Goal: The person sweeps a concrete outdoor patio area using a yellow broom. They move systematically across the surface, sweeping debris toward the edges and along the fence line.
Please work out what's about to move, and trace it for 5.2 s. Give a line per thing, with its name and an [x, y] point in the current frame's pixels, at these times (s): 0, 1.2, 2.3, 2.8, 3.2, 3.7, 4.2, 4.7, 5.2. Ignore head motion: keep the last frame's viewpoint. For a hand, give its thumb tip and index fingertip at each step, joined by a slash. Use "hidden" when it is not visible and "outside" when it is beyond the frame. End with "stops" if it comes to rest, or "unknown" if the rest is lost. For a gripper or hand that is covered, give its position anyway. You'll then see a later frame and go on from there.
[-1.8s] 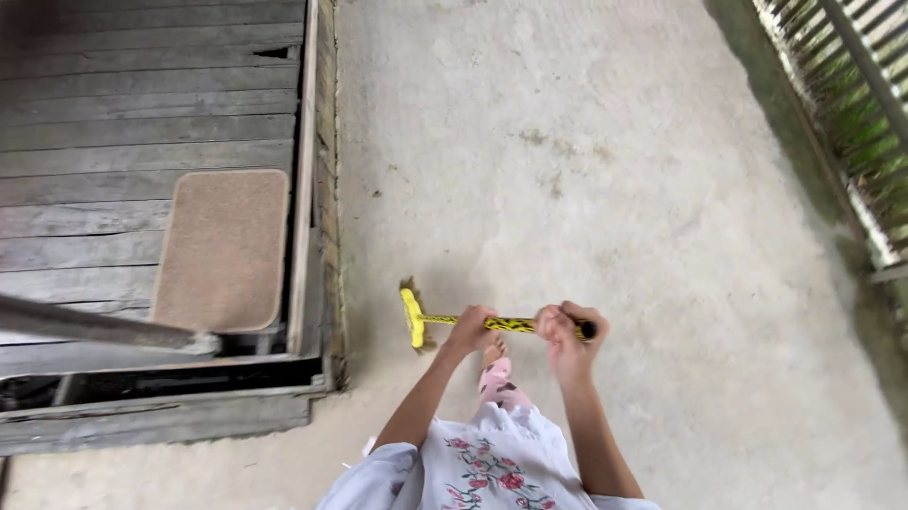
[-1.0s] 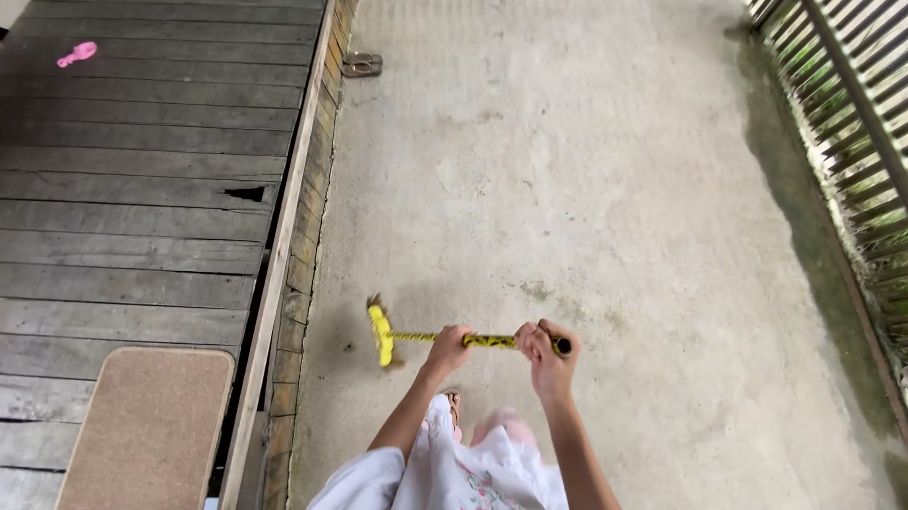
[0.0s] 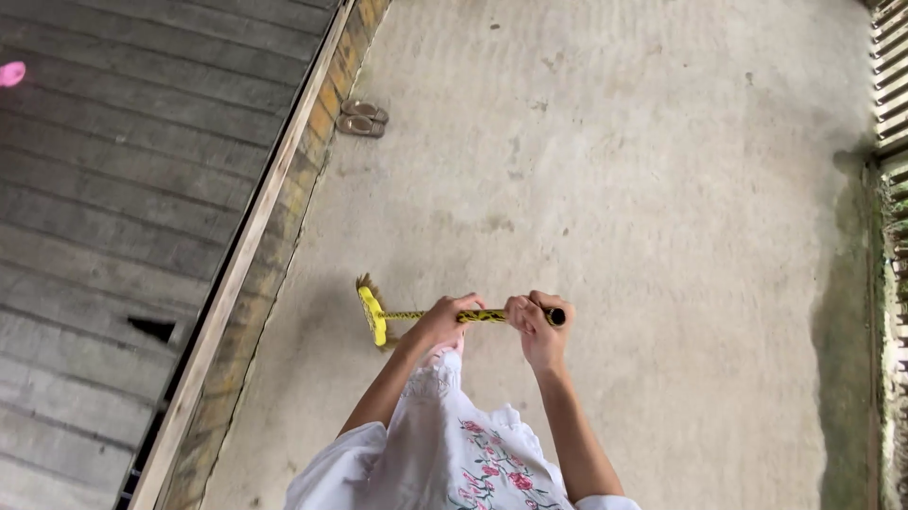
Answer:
yellow broom with patterned handle: [420, 315] outside outside outside outside outside outside outside outside
left hand: [465, 327]/[485, 312] outside outside outside outside outside outside outside outside
right hand: [517, 298]/[538, 332] outside outside outside outside outside outside outside outside

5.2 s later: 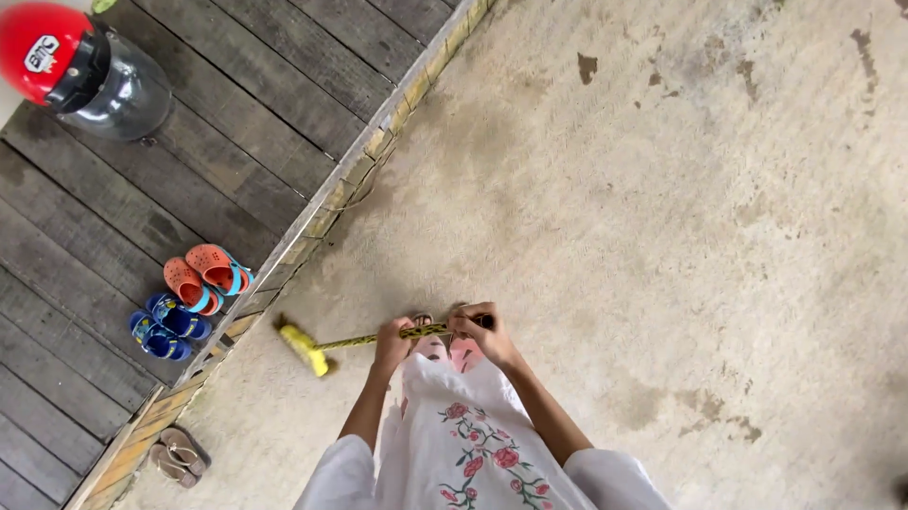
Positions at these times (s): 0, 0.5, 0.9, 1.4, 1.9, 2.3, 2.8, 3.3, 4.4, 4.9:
yellow broom with patterned handle: [372, 339] [550, 182] [470, 173] [616, 24] outside outside outside outside outside outside
left hand: [412, 330]/[416, 331] [577, 206]/[586, 211] [505, 202]/[506, 208] [643, 93]/[642, 102] [654, 59]/[661, 63] [721, 26]/[721, 29] [746, 7]/[745, 16] [692, 8]/[689, 12] outside outside
right hand: [447, 319]/[461, 337] [589, 282]/[610, 317] [584, 166]/[601, 191] [765, 47]/[761, 79] outside outside outside outside outside outside

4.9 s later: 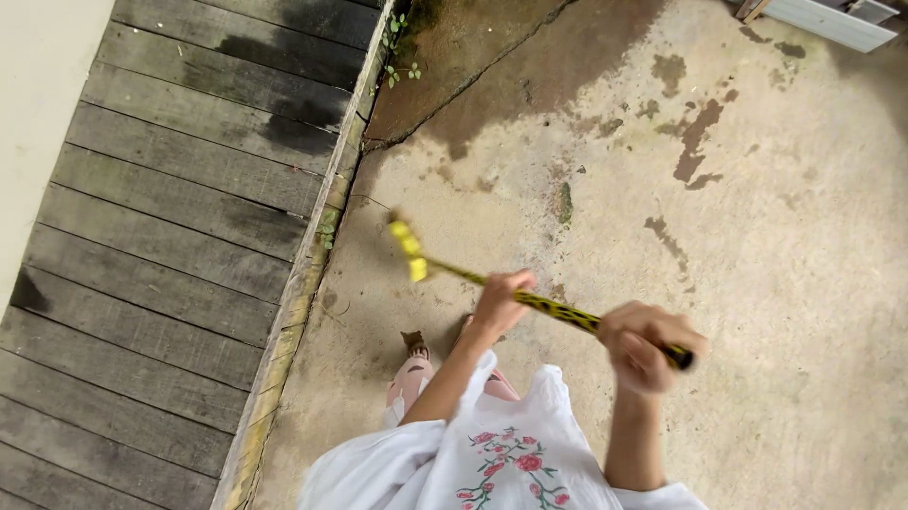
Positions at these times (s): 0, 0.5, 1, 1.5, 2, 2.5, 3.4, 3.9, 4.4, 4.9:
yellow broom with patterned handle: [480, 280] [528, 243] [474, 205] [552, 113] [482, 92] [681, 9] outside outside outside outside
left hand: [529, 290]/[531, 298] [560, 268]/[563, 273] [509, 245]/[513, 246] [565, 168]/[571, 171] [501, 145]/[503, 149] [665, 84]/[672, 89] [691, 15]/[693, 25] [585, 18]/[589, 23] outside/[797, 1] [672, 42]/[681, 38]
right hand: [623, 336]/[646, 367] [583, 296]/[605, 329] [599, 251]/[618, 279] [553, 135]/[561, 170] [586, 89]/[592, 105] outside/[695, 28] outside outside outside outside

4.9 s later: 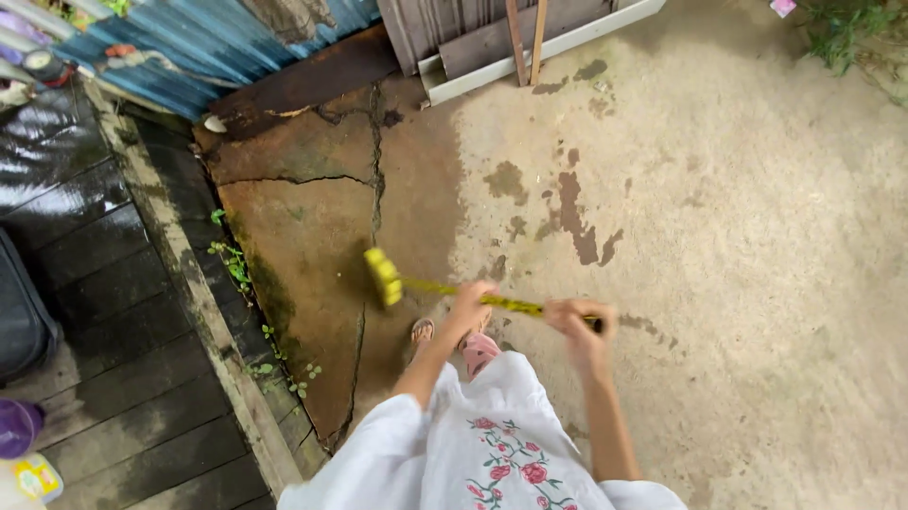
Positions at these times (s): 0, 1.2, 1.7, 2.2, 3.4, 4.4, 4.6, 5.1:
yellow broom with patterned handle: [454, 290] [565, 99] [437, 151] [628, 140] [412, 426] [409, 469] [479, 415] outside
left hand: [495, 303]/[500, 292] [571, 155]/[577, 159] [463, 193]/[468, 200] [609, 177]/[623, 161] [373, 402]/[379, 409] [373, 429]/[378, 435] [450, 383]/[451, 387] outside
right hand: [554, 312]/[561, 326] [522, 147]/[524, 184] [538, 146]/[544, 184] [580, 178]/[559, 194] [326, 489]/[311, 475] outside [390, 482]/[393, 478] outside

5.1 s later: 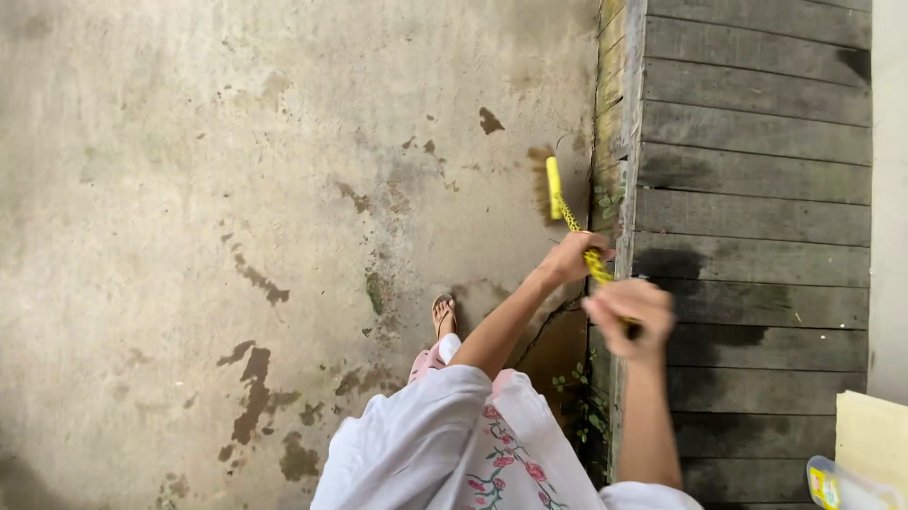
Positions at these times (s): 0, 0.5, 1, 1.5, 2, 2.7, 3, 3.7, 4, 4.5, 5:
yellow broom with patterned handle: [576, 229] [365, 269] [608, 104] [448, 147] outside [423, 9] outside outside outside outside outside
left hand: [614, 256]/[607, 255] [405, 280]/[405, 278] [637, 146]/[647, 147] [474, 183]/[474, 176] [652, 27]/[655, 20] [455, 57]/[454, 54] outside outside outside outside outside
right hand: [582, 304]/[590, 305] [438, 281]/[442, 291] [689, 141]/[691, 159] [529, 107]/[541, 122] outside outside outside outside outside outside outside

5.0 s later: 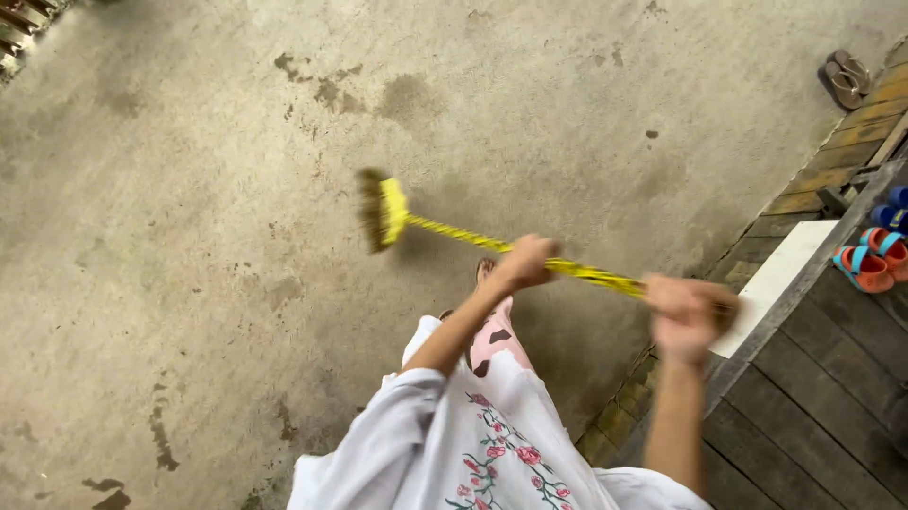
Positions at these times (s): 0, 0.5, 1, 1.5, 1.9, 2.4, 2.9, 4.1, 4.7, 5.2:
yellow broom with patterned handle: [506, 248] [518, 133] [435, 95] outside [312, 84] outside outside outside outside outside
left hand: [551, 273]/[554, 264] [557, 176]/[552, 168] [489, 129]/[487, 114] [489, 36]/[475, 32] [369, 123]/[365, 113] outside [369, 31]/[371, 25] outside outside outside
right hand: [690, 294]/[679, 315] [562, 159]/[591, 177] [574, 28]/[585, 48] outside [376, 21]/[381, 31] outside outside outside outside outside

